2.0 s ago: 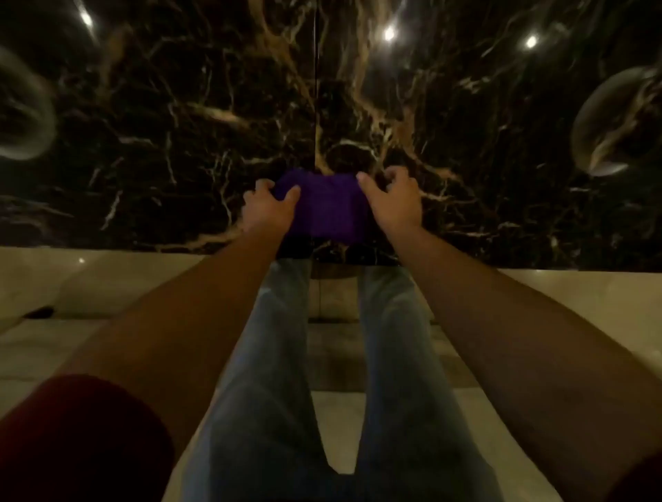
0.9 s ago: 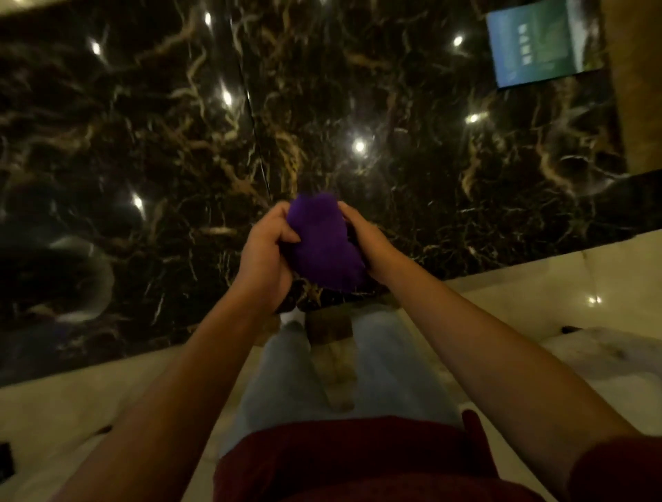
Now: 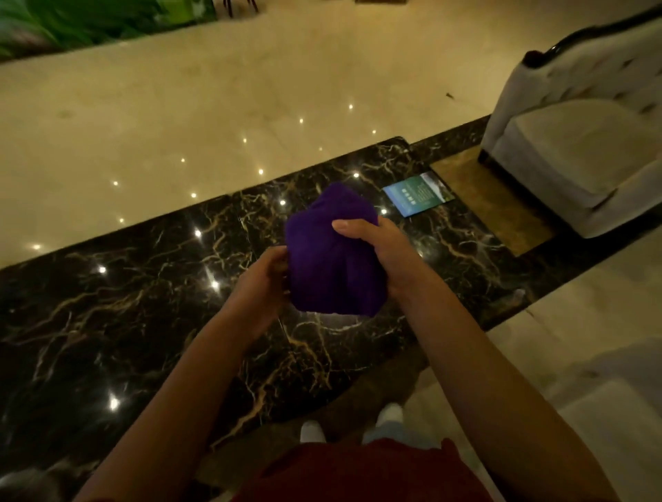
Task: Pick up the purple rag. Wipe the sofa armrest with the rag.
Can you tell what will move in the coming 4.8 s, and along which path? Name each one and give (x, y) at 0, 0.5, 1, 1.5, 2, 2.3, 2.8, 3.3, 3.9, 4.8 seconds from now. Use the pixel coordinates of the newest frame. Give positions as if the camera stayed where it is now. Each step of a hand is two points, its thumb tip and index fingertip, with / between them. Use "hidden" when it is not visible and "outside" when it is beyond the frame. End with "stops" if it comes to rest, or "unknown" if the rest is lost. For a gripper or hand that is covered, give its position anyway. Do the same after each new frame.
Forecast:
purple rag: (333, 254) (445, 273) (597, 299) outside outside outside outside outside outside outside
left hand: (286, 250)/(305, 253) (440, 234)/(447, 223) (622, 258)/(620, 269) outside outside outside outside outside outside outside
right hand: (330, 229)/(325, 220) (465, 204)/(464, 201) (627, 275)/(594, 268) outside outside outside outside outside outside outside

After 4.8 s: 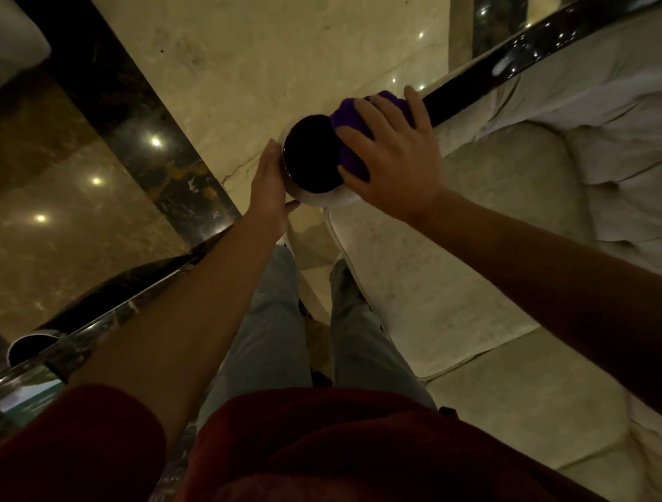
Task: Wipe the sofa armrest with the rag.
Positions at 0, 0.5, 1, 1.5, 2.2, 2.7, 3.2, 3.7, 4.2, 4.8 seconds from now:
purple rag: (364, 129) (332, 131) (396, 119) (387, 129) (430, 101) (457, 89) (519, 54) outside outside outside
left hand: (278, 144)/(285, 148) (278, 159)/(278, 150) (275, 137)/(290, 151) (278, 134)/(282, 142) (386, 112)/(372, 84) (392, 102)/(378, 90) (445, 59)/(422, 50) (527, 18)/(491, 26) outside outside/(520, 13)
right hand: (344, 158)/(351, 123) (287, 145)/(296, 109) (357, 131)/(367, 104) (355, 153)/(357, 125) (419, 100)/(419, 80) (450, 75)/(445, 60) (533, 23)/(514, 21) outside outside outside

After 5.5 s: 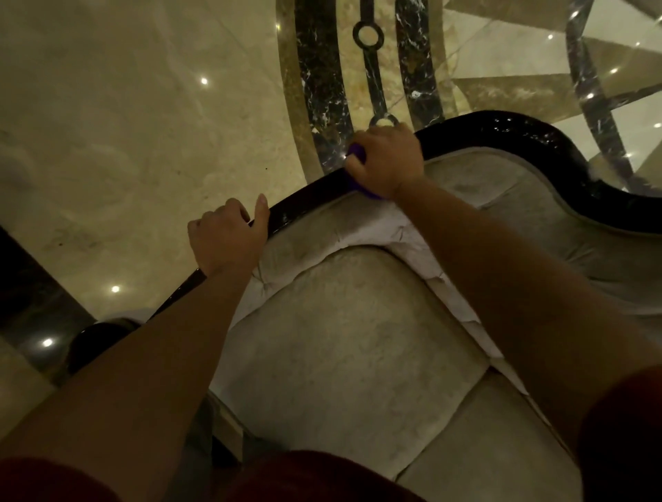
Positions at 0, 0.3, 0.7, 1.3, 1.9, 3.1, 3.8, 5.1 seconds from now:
purple rag: (364, 168) (363, 163) (281, 193) (286, 283) (536, 159) (533, 154) outside (527, 164)
left hand: (260, 196)/(243, 223) (248, 203)/(238, 223) (250, 192)/(231, 199) (258, 189)/(261, 193) (418, 115)/(388, 138) (485, 93)/(461, 122) (485, 101)/(457, 123) (398, 126)/(375, 159)
right hand: (346, 149)/(356, 149) (344, 142)/(355, 150) (269, 191)/(277, 186) (277, 252)/(292, 252) (555, 121)/(565, 116) (550, 116)/(538, 122) outside (543, 116)/(529, 127)

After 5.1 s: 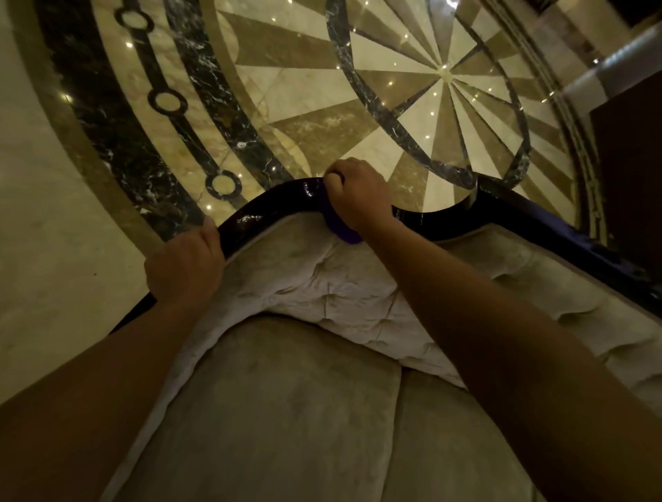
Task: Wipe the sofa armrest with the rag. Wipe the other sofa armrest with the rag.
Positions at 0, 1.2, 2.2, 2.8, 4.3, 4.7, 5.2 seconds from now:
purple rag: (339, 215) (305, 208) (296, 208) (132, 345) outside outside outside
left hand: (204, 219)/(198, 254) (198, 212)/(200, 247) (189, 216)/(195, 229) (37, 322)/(49, 305) unknown
right hand: (332, 175)/(328, 183) (276, 165)/(276, 167) (250, 182)/(251, 172) (69, 330)/(68, 334) unknown

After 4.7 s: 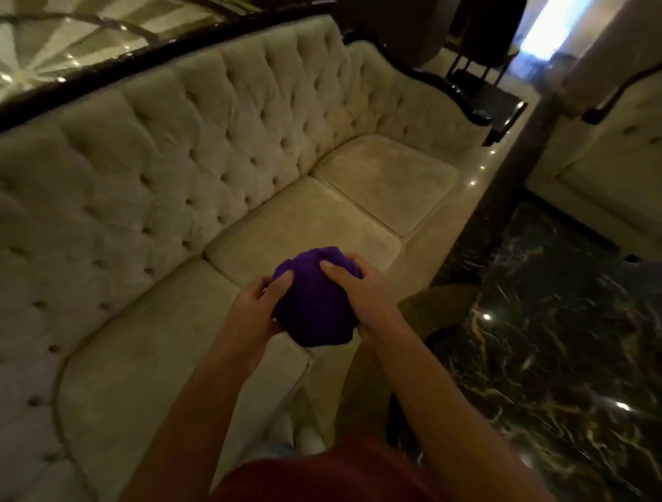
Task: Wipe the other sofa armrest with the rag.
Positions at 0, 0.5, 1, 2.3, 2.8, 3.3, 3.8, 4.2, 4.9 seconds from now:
purple rag: (316, 298) (335, 291) (417, 219) (510, 61) (511, 67) (497, 81) (478, 106) (464, 98) (430, 70)
left hand: (288, 272)/(293, 276) (335, 242)/(347, 245) (417, 181)/(425, 184) (500, 41)/(505, 47) (480, 56)/(470, 58) (448, 95)/(437, 97) (439, 107)/(428, 110) (431, 100)/(419, 103) (415, 86)/(401, 86)
right hand: (320, 263)/(322, 260) (339, 235)/(336, 250) (445, 196)/(433, 203) (516, 46)/(503, 53) (515, 58)/(511, 64) (496, 82)/(497, 77) (475, 111)/(477, 105) (462, 98)/(465, 95) (428, 72)/(430, 65)

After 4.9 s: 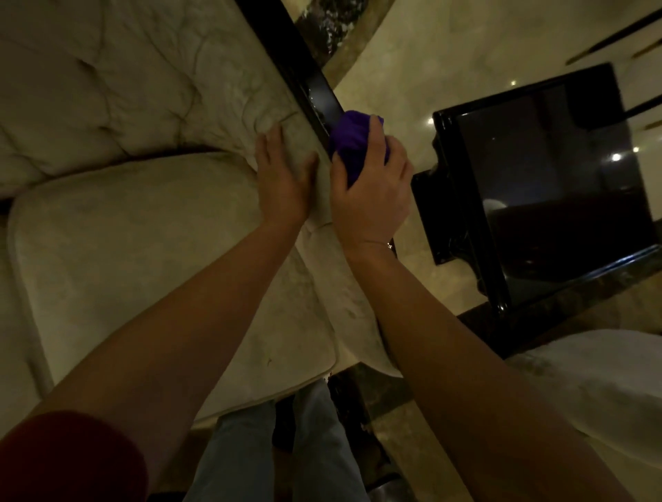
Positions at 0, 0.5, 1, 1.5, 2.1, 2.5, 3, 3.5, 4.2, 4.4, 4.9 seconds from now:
purple rag: (357, 142) (352, 150) (320, 102) (262, 8) outside outside (334, 108) (272, 8) outside outside outside
left hand: (311, 153)/(274, 126) (311, 164)/(276, 128) (244, 115)/(229, 93) (169, 37)/(155, 16) outside outside outside outside outside outside unknown
right hand: (338, 154)/(379, 121) (332, 171)/(348, 125) (312, 134)/(309, 90) (263, 41)/outside outside outside (316, 145)/(337, 90) (263, 51)/outside outside outside outside

